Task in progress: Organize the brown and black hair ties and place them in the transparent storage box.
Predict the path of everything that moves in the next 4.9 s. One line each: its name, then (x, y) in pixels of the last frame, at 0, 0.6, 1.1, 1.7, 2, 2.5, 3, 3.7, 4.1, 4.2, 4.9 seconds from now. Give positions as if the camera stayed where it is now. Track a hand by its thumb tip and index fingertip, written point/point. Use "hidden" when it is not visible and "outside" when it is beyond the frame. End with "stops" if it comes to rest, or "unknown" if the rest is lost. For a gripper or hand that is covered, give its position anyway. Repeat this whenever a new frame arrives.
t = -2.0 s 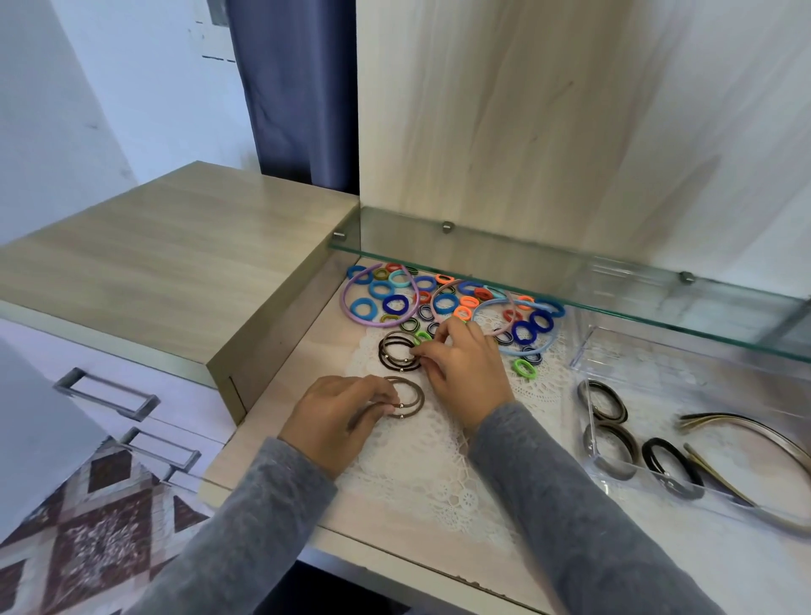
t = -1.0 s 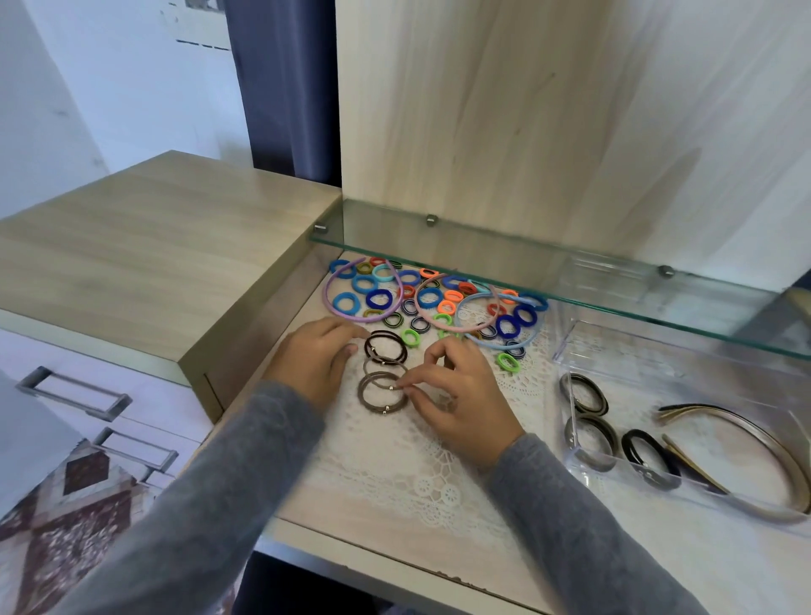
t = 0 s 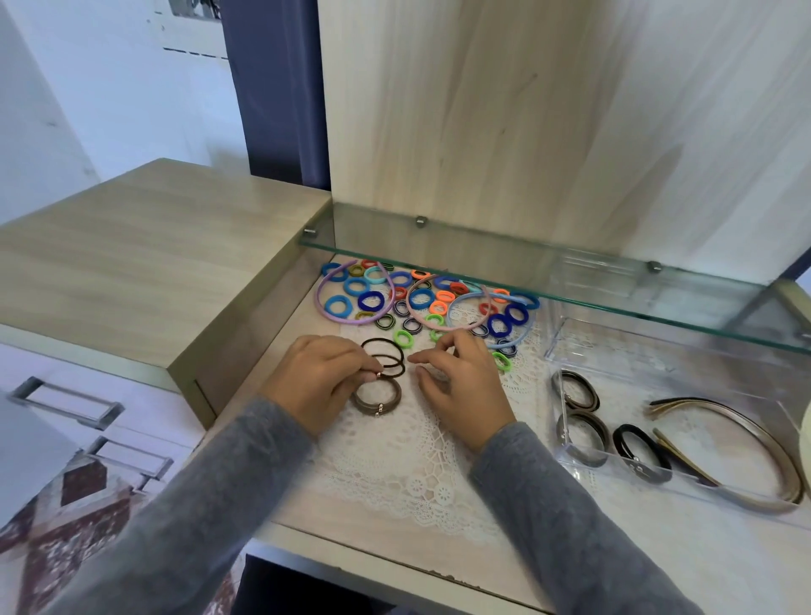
bunch of brown hair ties: (376, 394) (376, 394) (376, 394) (376, 393) (378, 391) (421, 360) (450, 350) stops
dark brown beaded hair tie: (384, 366) (384, 388) (376, 391) hidden hidden hidden hidden hidden hidden hidden hidden
dark brown beaded hair tie: (381, 351) (385, 351) (379, 378) (376, 387) hidden hidden hidden hidden hidden hidden hidden
left hand: (371, 371)/(377, 367) (369, 393)/(377, 384) (340, 360)/(344, 344) (335, 361)/(338, 344) (328, 363)/(333, 336) (364, 356)/(376, 339) (430, 329)/(455, 336) (440, 339)/(460, 336) (439, 340)/(455, 337) stops
right hand: (418, 366)/(413, 356) (399, 359)/(398, 357) (403, 389)/(399, 384) (391, 404)/(381, 390) (393, 408)/(397, 399) (428, 372)/(429, 369) (451, 367)/(451, 364) (451, 366)/(451, 369) (453, 362)/(449, 364) (454, 362)/(449, 361) (460, 360)/(455, 346)

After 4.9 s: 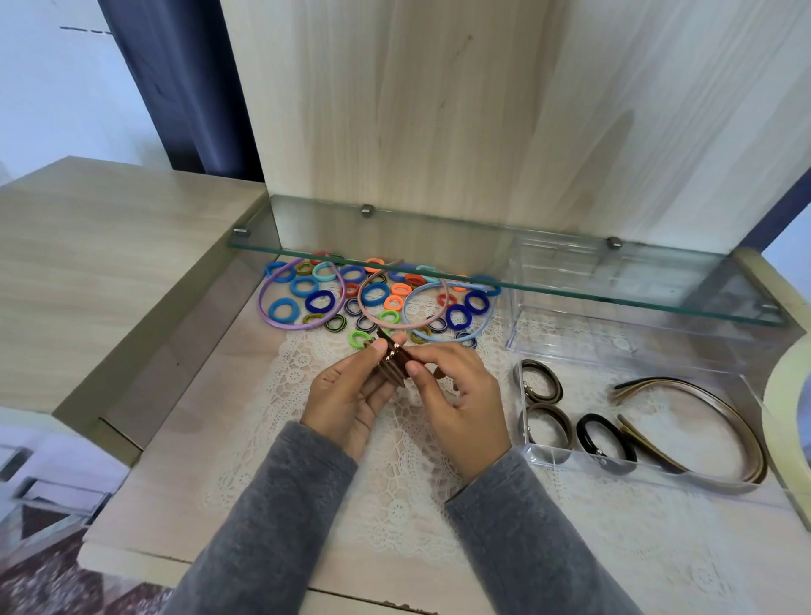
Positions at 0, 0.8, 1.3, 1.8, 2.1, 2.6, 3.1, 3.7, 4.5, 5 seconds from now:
bunch of brown hair ties: (394, 358) (392, 358) (385, 361) (445, 374) (481, 380) (573, 362) (581, 368) (585, 374) (592, 386) (588, 384)
left hand: (381, 346)/(400, 338) (378, 343)/(398, 331) (362, 330)/(400, 332) (434, 343)/(434, 368) (474, 363)/(472, 376) (557, 342)/(543, 349) (569, 348)/(561, 348) (554, 352)/(566, 348) (568, 354)/(583, 351) (570, 358)/(576, 347)
right hand: (410, 363)/(405, 348) (397, 375)/(396, 354) (388, 386)/(388, 376) (468, 400)/(468, 392) (533, 400)/(511, 400) (605, 399)/(600, 391) (604, 417)/(592, 401) (598, 392)/(582, 377) (641, 373)/(607, 362) (591, 368)/(615, 361)

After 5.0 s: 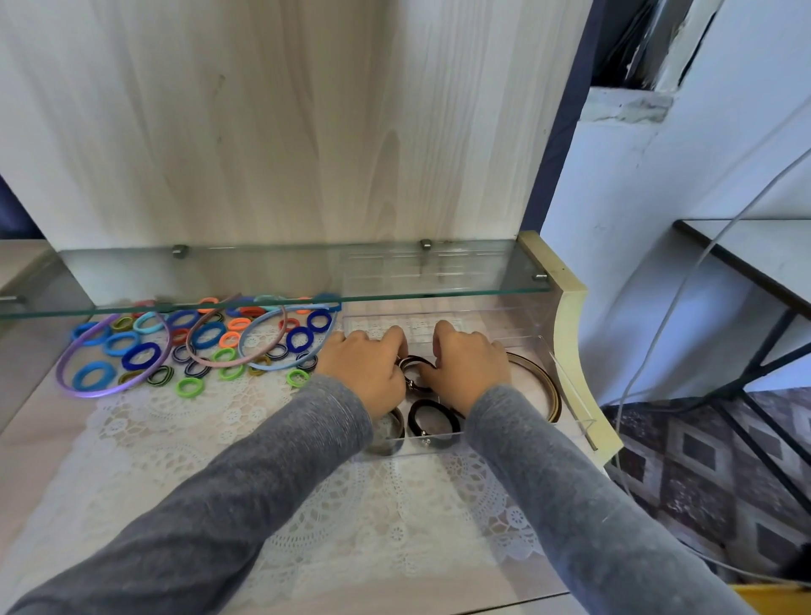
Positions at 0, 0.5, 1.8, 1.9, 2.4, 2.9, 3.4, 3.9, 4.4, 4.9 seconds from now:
left hand: (392, 355)/(400, 343) (393, 360)/(405, 350) (395, 369)/(397, 369) (398, 364)/(397, 362) (417, 360)/(407, 348) (410, 358)/(403, 351) (376, 365)/(387, 345) (362, 424)/(350, 368) (375, 448)/(349, 385) (361, 426)/(341, 367)
right hand: (420, 359)/(438, 347) (433, 369)/(439, 356) (466, 363)/(446, 377) (460, 366)/(446, 380) (444, 396)/(444, 400) (444, 397)/(444, 399) (501, 368)/(471, 363) (542, 392)/(567, 362) (508, 447)/(557, 372) (509, 426)/(561, 353)

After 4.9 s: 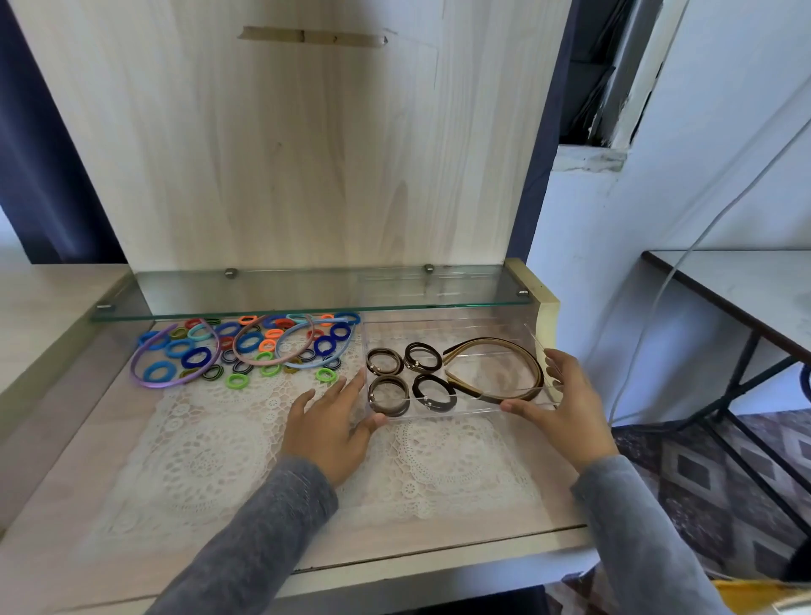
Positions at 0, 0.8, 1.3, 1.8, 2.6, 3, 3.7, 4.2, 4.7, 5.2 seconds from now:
clear plastic drawer: (455, 378) (456, 365) (452, 353) (444, 332) (437, 310) stops
clear plastic drawer: hidden hidden hidden hidden (439, 340) (439, 340) (439, 340) (444, 354) (440, 360) (441, 372)
left hand: (381, 404)/(363, 360) (382, 388)/(364, 347) (382, 374)/(363, 338) (378, 351)/(362, 335) (378, 334)/(357, 333) (382, 354)/(380, 328) (392, 369)/(383, 322) (389, 363)/(381, 324) (375, 358)/(368, 332) (373, 379)/(372, 350)
right hand: (499, 406)/(539, 349) (501, 395)/(542, 337) (493, 380)/(532, 327) (482, 359)/(526, 312) (475, 330)/(525, 310) (461, 342)/(493, 325) (438, 357)/(447, 336) (450, 360)/(451, 359) (498, 355)/(516, 335) (508, 369)/(524, 341)

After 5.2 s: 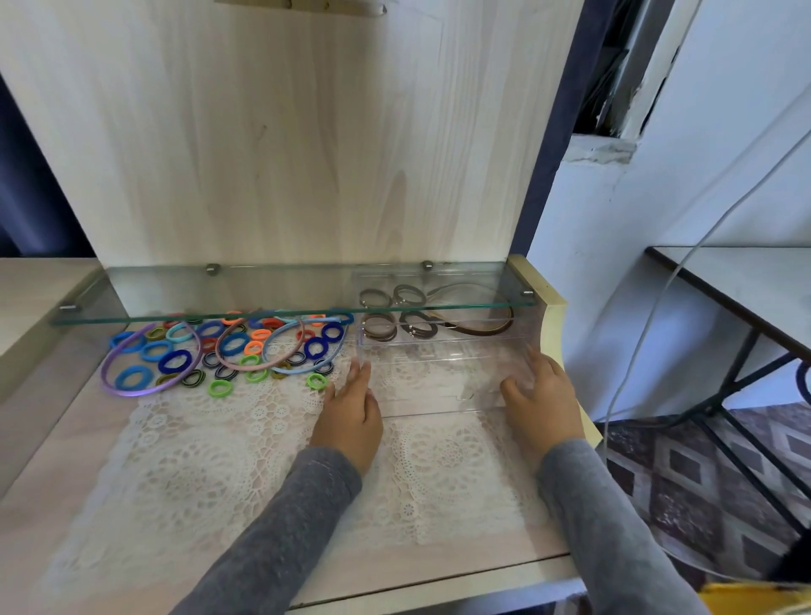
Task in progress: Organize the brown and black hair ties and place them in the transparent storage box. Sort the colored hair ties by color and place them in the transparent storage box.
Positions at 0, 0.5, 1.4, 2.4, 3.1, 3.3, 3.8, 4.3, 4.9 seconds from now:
clear plastic drawer: (441, 379) (444, 393) (454, 398) stops
pink headband: (260, 344) (260, 344) (260, 344) (261, 343) (244, 367) (240, 371) (193, 350) (167, 384) (178, 402)
light blue headband: (304, 346) (304, 346) (304, 346) (304, 346) (301, 354) (301, 356) (287, 357) (224, 352) (180, 391)
left hand: (368, 388)/(367, 355) (370, 406)/(368, 370) (380, 413)/(371, 376) (232, 380)/(228, 349) (230, 392)/(240, 391) (227, 394)/(235, 389) (160, 353)/(165, 345) (139, 346)/(161, 351) (157, 356)/(186, 352)
right hand: (512, 377)/(529, 346) (520, 391)/(537, 359) (531, 400)/(548, 370) (288, 379)/(293, 348) (288, 387)/(288, 385) (294, 385)/(291, 383) (293, 377)/(287, 371) (231, 345)/(222, 341) (160, 379)/(156, 360)

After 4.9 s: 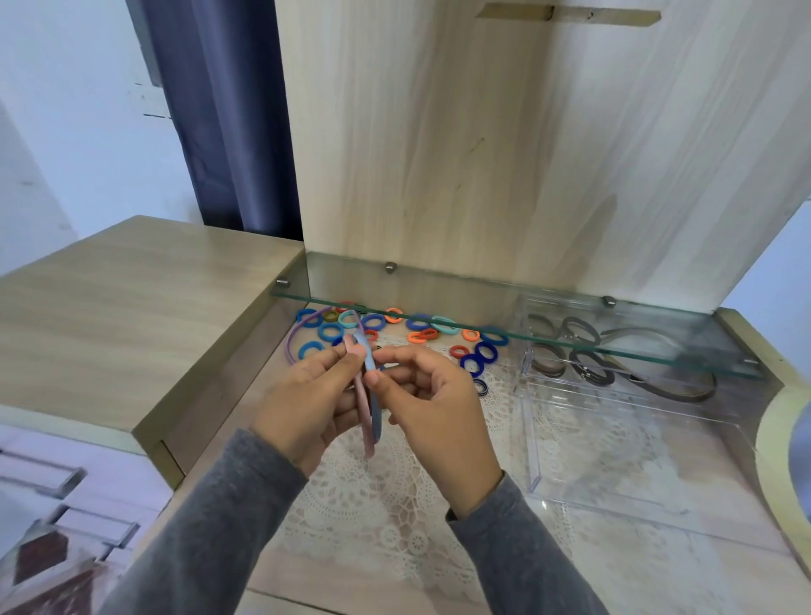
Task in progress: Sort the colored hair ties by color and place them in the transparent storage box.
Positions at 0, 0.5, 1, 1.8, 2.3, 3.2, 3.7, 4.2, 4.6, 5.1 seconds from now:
pink headband: (360, 391) (298, 372) (246, 377) (295, 369) (314, 374) (359, 380) (401, 380) (555, 367) (636, 415) (639, 439)
light blue headband: (370, 384) (313, 366) (264, 369) (311, 360) (331, 367) (371, 373) (404, 373) (552, 363) (628, 411) (627, 443)
purple headband: (323, 336) (330, 341) (331, 339) (337, 344) (347, 363) (384, 368) (416, 371) (554, 363) (628, 410) (623, 445)
left hand: (363, 348)/(381, 349) (298, 323)/(315, 316) (247, 322)/(268, 316) (310, 334)/(320, 317) (323, 336)/(340, 331) (306, 313)/(348, 336) (402, 366)/(409, 362) (495, 327)/(502, 347) (572, 365)/(579, 369) (588, 398)/(598, 393)
right hand: (369, 372)/(368, 354) (360, 361)/(352, 350) (325, 365)/(318, 355) (335, 311)/(322, 311) (333, 327)/(319, 329) (349, 342)/(384, 325) (402, 315)/(436, 286) (614, 333)/(607, 319) (697, 418)/(669, 401) (677, 460)/(674, 453)

